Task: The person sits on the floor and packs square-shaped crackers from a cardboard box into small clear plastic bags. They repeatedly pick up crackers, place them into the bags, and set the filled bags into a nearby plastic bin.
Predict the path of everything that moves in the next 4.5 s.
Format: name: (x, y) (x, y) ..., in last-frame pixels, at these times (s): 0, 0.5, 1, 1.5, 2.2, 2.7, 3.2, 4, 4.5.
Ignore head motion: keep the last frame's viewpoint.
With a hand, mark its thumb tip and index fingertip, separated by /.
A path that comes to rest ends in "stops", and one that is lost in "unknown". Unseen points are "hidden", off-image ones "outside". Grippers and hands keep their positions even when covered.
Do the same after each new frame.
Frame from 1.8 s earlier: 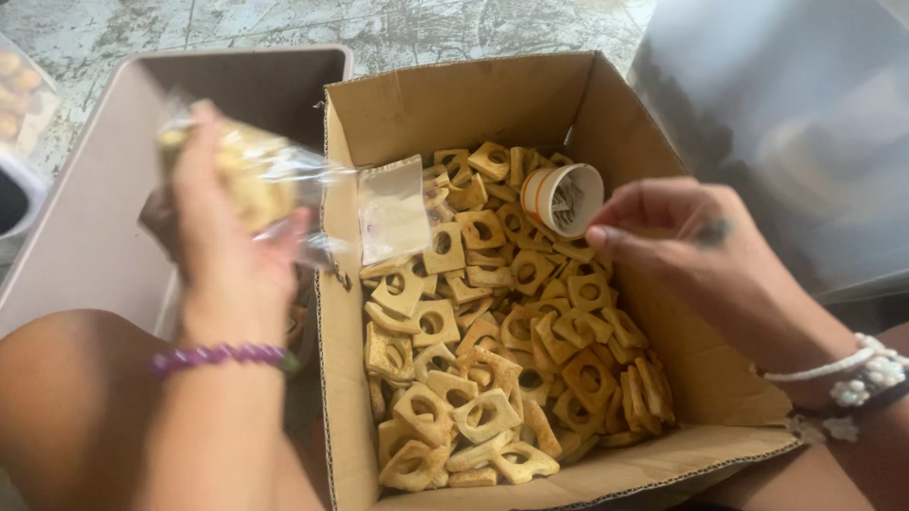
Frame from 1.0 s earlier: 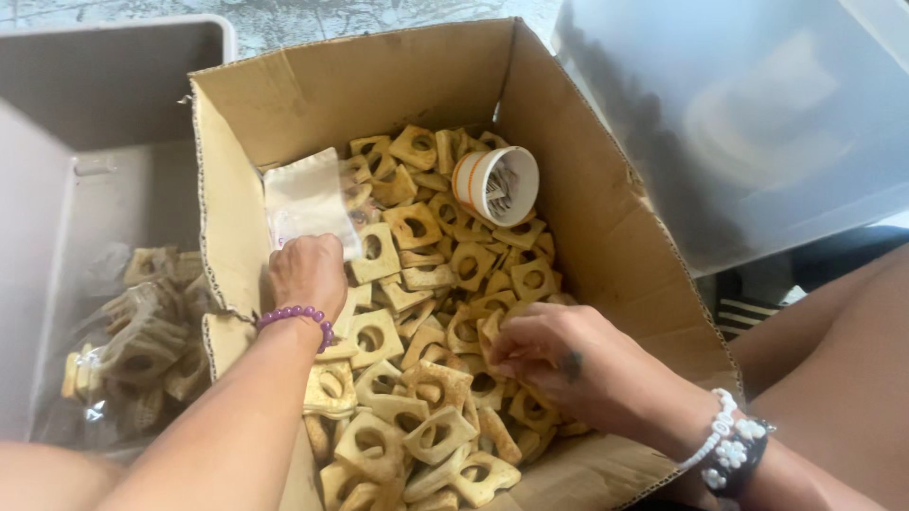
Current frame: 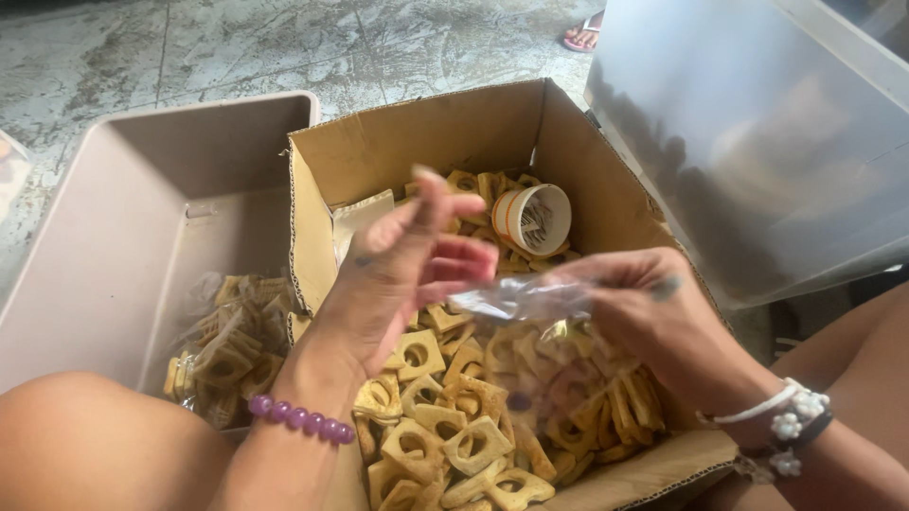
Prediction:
small clear plastic bag: (540, 334) (491, 308) (479, 331) (501, 352) (519, 307) (470, 208) (437, 291) (441, 287) (412, 304)
left hand: (456, 200)/(489, 219) (499, 264)/(498, 272) (521, 325)/(522, 337) (491, 366)/(482, 372) (479, 354)/(474, 327) (384, 249)/(416, 229) (370, 261)/(396, 244) (369, 254)/(424, 258) (344, 272)/(367, 264)
right hand: (558, 288)/(548, 291) (541, 293)/(524, 292) (520, 342)/(514, 302) (564, 309)/(551, 308) (595, 327)/(548, 267) (554, 245)/(532, 228) (483, 340)/(461, 304) (484, 343)/(451, 313) (597, 280)/(586, 264)

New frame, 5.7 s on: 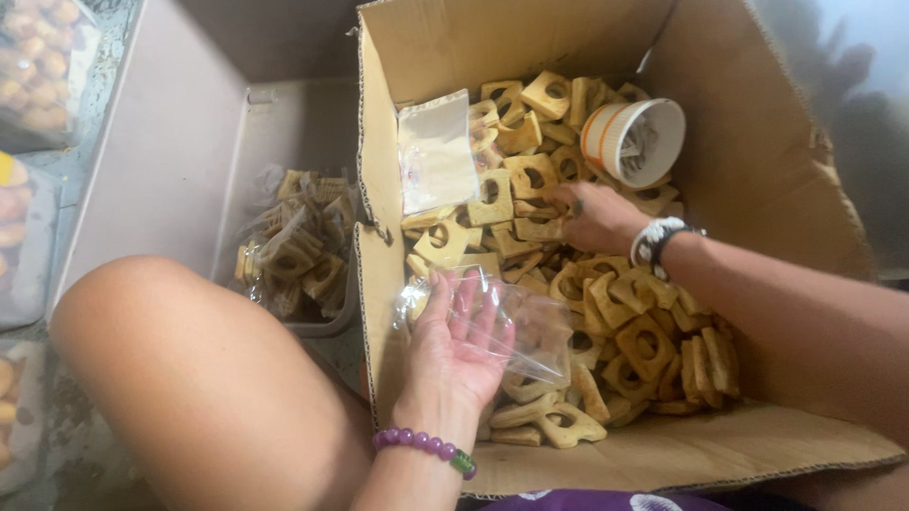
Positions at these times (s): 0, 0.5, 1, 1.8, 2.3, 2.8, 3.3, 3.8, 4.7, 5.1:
small clear plastic bag: (490, 321) (506, 306) (520, 300) (517, 293) (519, 296) (523, 301) (520, 298) (522, 305) (519, 306) (513, 278)
small stack of square crackers: (534, 177) (510, 202) (540, 177) (544, 181) (634, 413) (645, 388) (660, 386) (661, 412) (660, 412) (636, 391)
left hand: (437, 272)/(451, 271) (447, 259)/(464, 258) (462, 249)/(480, 251) (459, 245)/(474, 249) (461, 245)/(472, 245) (460, 249)/(471, 247) (455, 246)/(469, 246) (456, 253)/(469, 254) (454, 253)/(468, 253) (449, 230)/(468, 225)
right hand: (572, 221)/(548, 196) (518, 201)/(525, 189) (543, 195)/(538, 170) (559, 195)/(552, 152) (647, 420)/(601, 374) (689, 390)/(616, 339) (675, 388)/(610, 357) (655, 403)/(606, 398) (648, 382)/(594, 403) (653, 400)/(623, 360)

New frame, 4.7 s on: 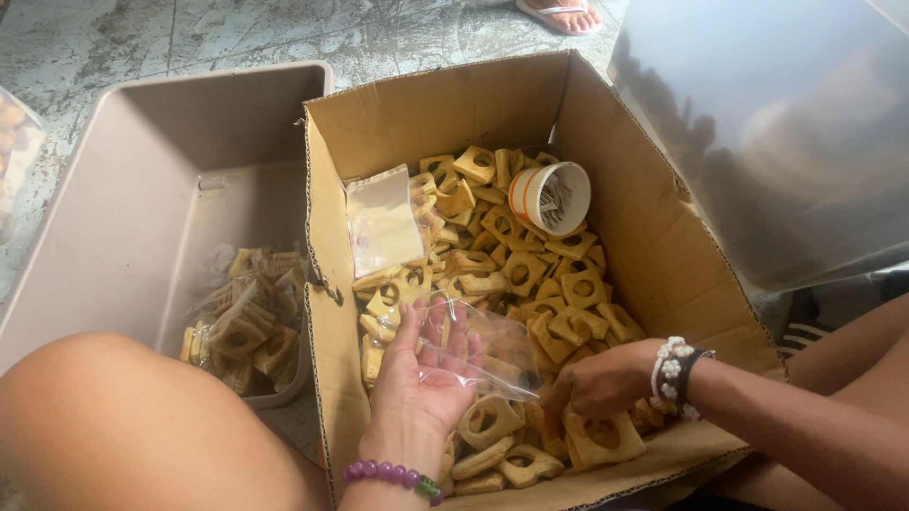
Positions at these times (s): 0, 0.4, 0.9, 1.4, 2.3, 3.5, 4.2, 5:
small clear plastic bag: (466, 346) (458, 321) (438, 194) (440, 194) (461, 196) (536, 185) (618, 131) (573, 174)
small stack of square crackers: (604, 434) (580, 417) (588, 206) (562, 192) (542, 230) (513, 170) (576, 97) (553, 158)
left hand: (402, 303)/(417, 303) (396, 282)/(415, 277) (359, 183)/(375, 174) (366, 189)/(380, 179) (393, 164)/(417, 159) (595, 198)/(568, 177) (550, 115)/(536, 120) (499, 108)/(544, 123)
right hand: (589, 407)/(546, 435) (594, 423)/(567, 390) (635, 225)/(623, 172) (613, 209)/(604, 159) (600, 233)/(592, 243) (585, 197)/(553, 208) (605, 178)/(618, 141) (617, 169)/(619, 146)

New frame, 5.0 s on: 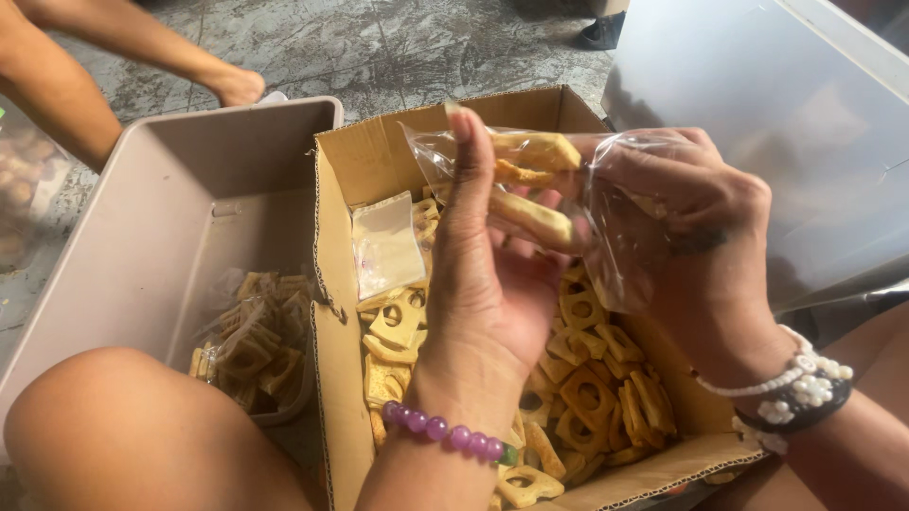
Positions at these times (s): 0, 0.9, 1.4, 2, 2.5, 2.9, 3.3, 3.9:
small clear plastic bag: (547, 199) (550, 211) (547, 209) (554, 215) (535, 210) (502, 197) (483, 194) (471, 218)
small stack of square crackers: (528, 185) (514, 196) (519, 192) (522, 200) (511, 203) (470, 221) (454, 221) (457, 221)
left hand: (472, 143)/(523, 153) (488, 150)/(504, 171) (519, 144)/(495, 171) (499, 148)/(501, 162) (478, 158)/(502, 174) (418, 206)/(468, 208) (393, 215)/(458, 208) (421, 202)/(453, 205)
right hand: (588, 193)/(588, 173) (562, 283)/(556, 220) (552, 270)/(542, 210) (575, 222)/(591, 186) (561, 201)/(566, 172) (533, 222)/(541, 199) (594, 79)/(574, 85) (503, 258)/(469, 236)

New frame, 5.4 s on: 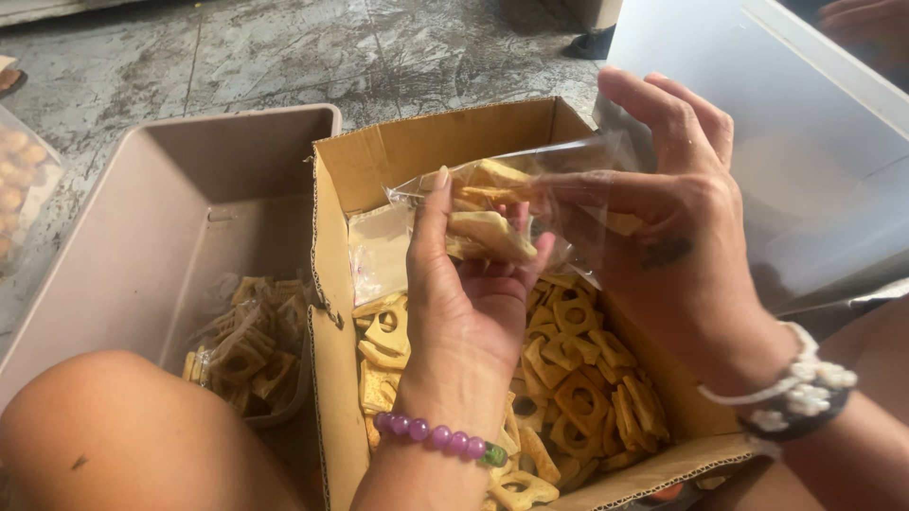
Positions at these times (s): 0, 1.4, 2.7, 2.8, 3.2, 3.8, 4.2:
small clear plastic bag: (511, 210) (434, 233) (441, 208) (444, 211) (449, 227) (462, 228) (436, 231)
small stack of square crackers: (490, 210) (406, 248) (419, 224) (421, 227) (427, 243) (441, 242) (417, 248)
small stack of square crackers: hidden hidden (585, 289) (594, 297) (584, 391) (488, 417) (493, 379)
left hand: (440, 179)/(473, 189) (357, 232)/(390, 261) (379, 213)/(433, 236) (378, 216)/(432, 237) (387, 230)/(435, 251) (397, 229)/(443, 251) (373, 235)/(419, 251)
right hand: (549, 215)/(548, 182) (426, 311)/(425, 295) (597, 271)/(577, 265) (603, 304)/(582, 274) (597, 383)/(578, 363) (511, 409)/(489, 388) (511, 376)/(497, 350)

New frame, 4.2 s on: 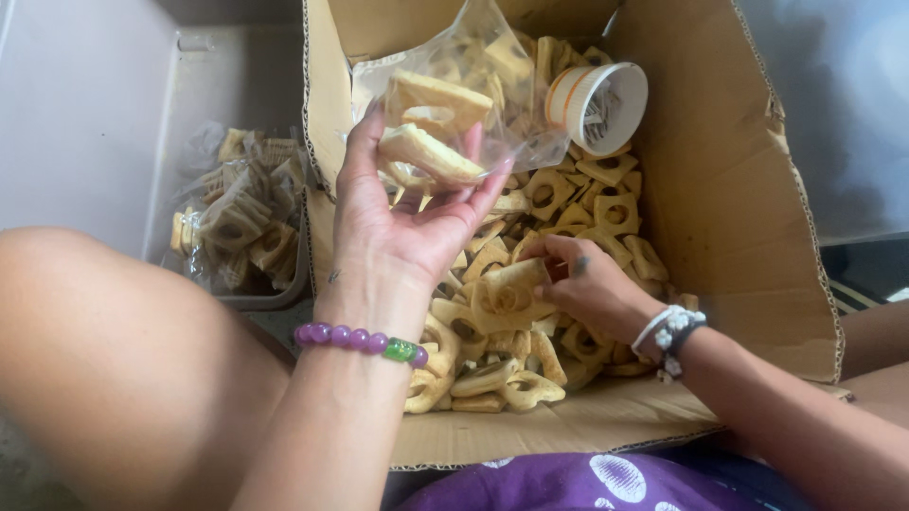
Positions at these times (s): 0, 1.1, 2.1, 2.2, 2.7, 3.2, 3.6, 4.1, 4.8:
small clear plastic bag: (463, 106) (475, 93) (565, 65) (573, 61) (609, 82) (500, 219) (520, 221) (521, 197) (544, 188)
small stack of square crackers: (435, 129) (440, 127) (509, 103) (529, 92) (571, 104) (474, 234) (490, 227) (491, 210) (522, 209)
small stack of square crackers: (511, 297) (505, 313) (608, 43) (589, 50) (584, 87) (480, 225) (495, 219) (496, 200) (527, 198)
small white paper label: hidden hidden hidden hidden hidden hidden (610, 126) (643, 85) hidden
left hand: (375, 105)/(436, 134) (378, 100)/(442, 125) (436, 7)/(464, 44) outside/(492, 28) outside/(552, 52) (436, 181)/(454, 205) (461, 174)/(477, 198) (428, 147)/(470, 169) (446, 137)/(520, 173)
right hand: (533, 295)/(519, 265) (517, 307)/(522, 276) (692, 82)/outside (656, 93)/outside (665, 94)/(653, 53) (641, 226)/(638, 169) (609, 139)/(612, 128) (686, 73)/(686, 71) (609, 169)/(600, 151)

